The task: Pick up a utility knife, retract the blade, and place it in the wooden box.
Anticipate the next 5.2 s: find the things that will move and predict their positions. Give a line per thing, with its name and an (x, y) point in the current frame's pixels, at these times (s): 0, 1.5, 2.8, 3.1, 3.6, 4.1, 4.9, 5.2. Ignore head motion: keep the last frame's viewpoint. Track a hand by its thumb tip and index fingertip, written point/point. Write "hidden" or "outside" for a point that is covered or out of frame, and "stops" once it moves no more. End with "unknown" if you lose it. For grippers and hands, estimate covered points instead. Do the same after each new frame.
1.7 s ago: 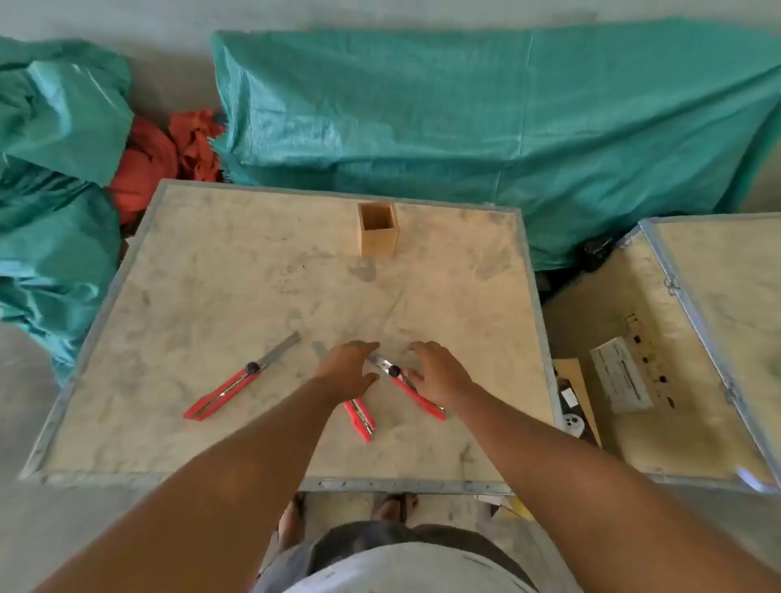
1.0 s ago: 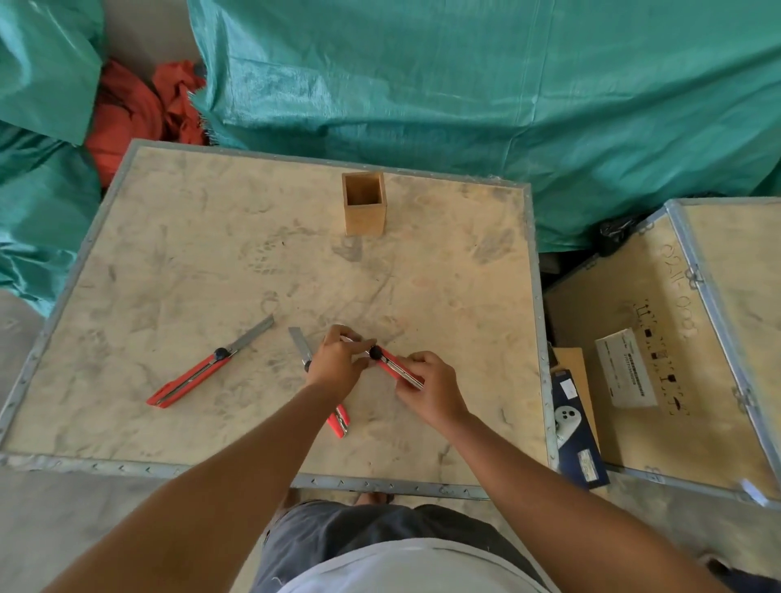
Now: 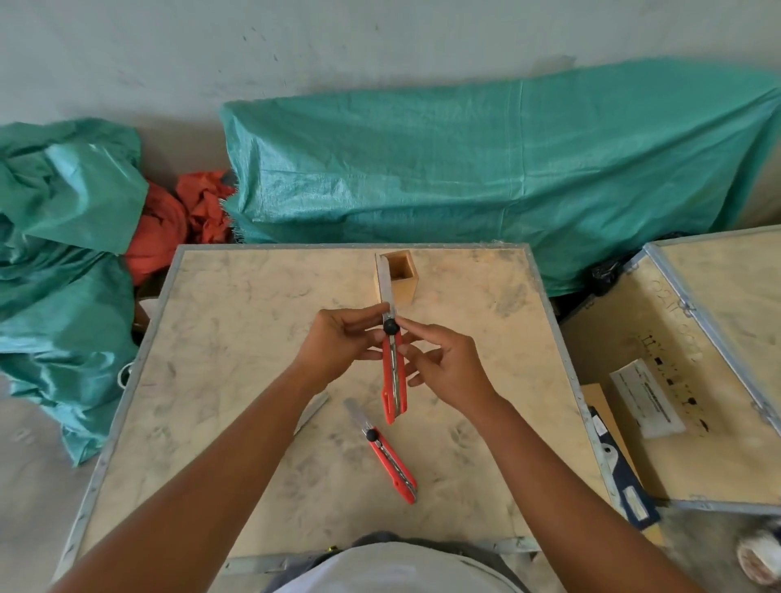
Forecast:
red utility knife: (392, 351) (389, 329) (385, 309) (386, 311) (386, 308) (389, 302) (400, 288) (404, 242)
left hand: (378, 335)/(388, 310) (376, 321)/(381, 296) (373, 319)/(376, 282) (372, 321)/(380, 291) (375, 318)/(379, 284) (377, 315)/(381, 280) (390, 299)/(396, 267) (393, 249)/(388, 232)
right hand: (405, 349)/(398, 316) (401, 339)/(392, 319) (396, 332)/(390, 313) (395, 333)/(391, 315) (393, 344)/(382, 323) (389, 338)/(393, 324) (413, 299)/(404, 280) (413, 249)/(406, 234)

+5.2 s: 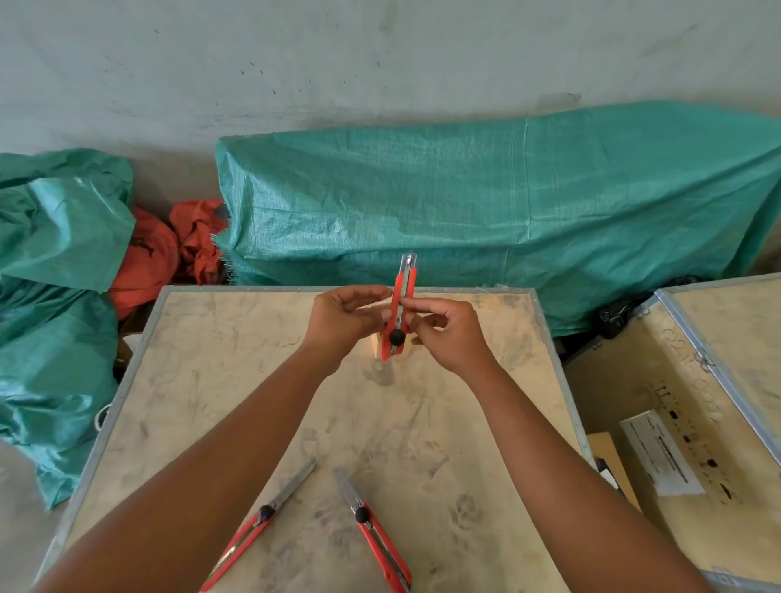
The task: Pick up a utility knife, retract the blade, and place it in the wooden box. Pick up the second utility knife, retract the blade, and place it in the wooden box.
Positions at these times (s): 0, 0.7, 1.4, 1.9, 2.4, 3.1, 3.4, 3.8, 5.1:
red utility knife: (375, 534) (375, 534) (375, 534) (372, 535) (366, 548) (349, 463) (345, 438) (354, 424) (352, 403)
left hand: (388, 317)/(383, 297) (386, 340)/(373, 302) (369, 375)/(362, 354) (356, 538)/(351, 504) (350, 555)/(355, 519) (337, 467)/(340, 423) (329, 438)/(341, 397) (344, 434)/(347, 380) (341, 416)/(340, 359)
right hand: (411, 315)/(403, 299) (413, 316)/(405, 302) (409, 389)/(401, 375) (381, 529)/(365, 510) (377, 533)/(364, 518) (357, 452)/(350, 433) (357, 442)/(350, 426) (365, 422)/(360, 404) (352, 452)/(352, 435)

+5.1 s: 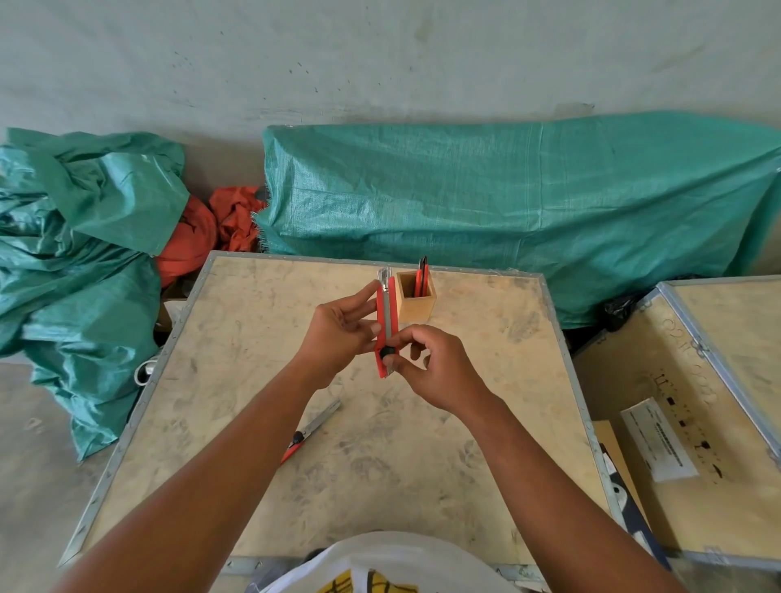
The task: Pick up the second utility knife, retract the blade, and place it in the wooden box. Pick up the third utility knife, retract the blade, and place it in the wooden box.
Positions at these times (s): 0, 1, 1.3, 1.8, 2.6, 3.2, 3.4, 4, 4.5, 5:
red utility knife: (387, 323) (393, 317) (408, 305) (426, 254) (411, 280) stops
red utility knife: (294, 444) (294, 444) (294, 444) (294, 444) (294, 444) (294, 444) (294, 444) (288, 454) (323, 400) (396, 342)
left hand: (378, 332)/(379, 287) (387, 324)/(386, 282) (398, 312)/(407, 280) (412, 285)/(395, 250) (412, 302)/(396, 270) (315, 343)/(311, 332) (277, 401)/(277, 390) (272, 473)/(282, 451) (303, 415)/(310, 394) (387, 363)/(392, 335)
right hand: (386, 359)/(387, 346) (402, 342)/(398, 327) (416, 317)/(411, 302) (434, 259)/(430, 247) (423, 283)/(419, 269) (371, 350)/(369, 338) (325, 414)/(324, 400) (299, 446)/(299, 440) (328, 388)/(328, 379) (402, 325)/(398, 312)

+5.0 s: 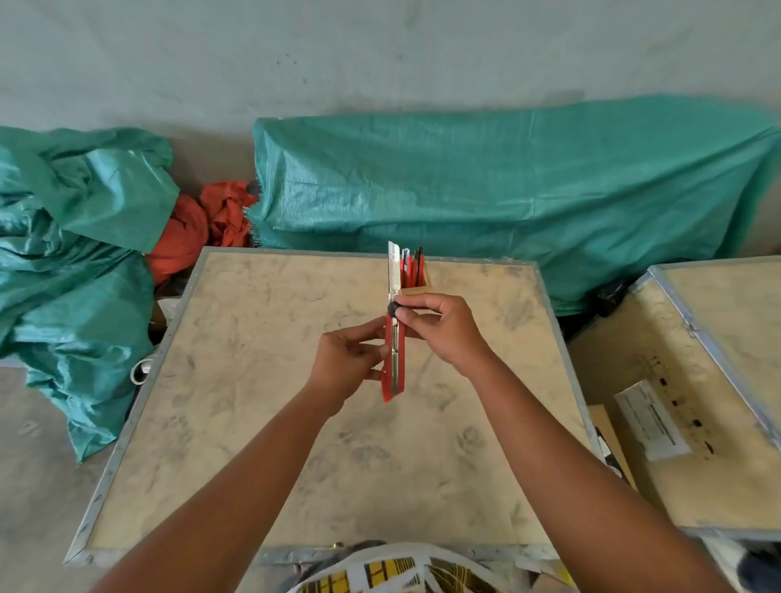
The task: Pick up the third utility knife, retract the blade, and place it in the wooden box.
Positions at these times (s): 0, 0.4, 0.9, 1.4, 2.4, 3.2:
red utility knife: (394, 330) (395, 317) (394, 311) (398, 308) (415, 301) (421, 255)
left hand: (386, 351)/(390, 323) (389, 329)/(389, 298) (386, 318)/(388, 291) (392, 313)/(392, 287) (409, 308)/(411, 285) (411, 286)/(388, 250)
right hand: (400, 313)/(395, 301) (404, 323)/(397, 308) (403, 339)/(394, 323) (399, 338)/(402, 316) (431, 303)/(426, 283) (432, 251)/(426, 241)

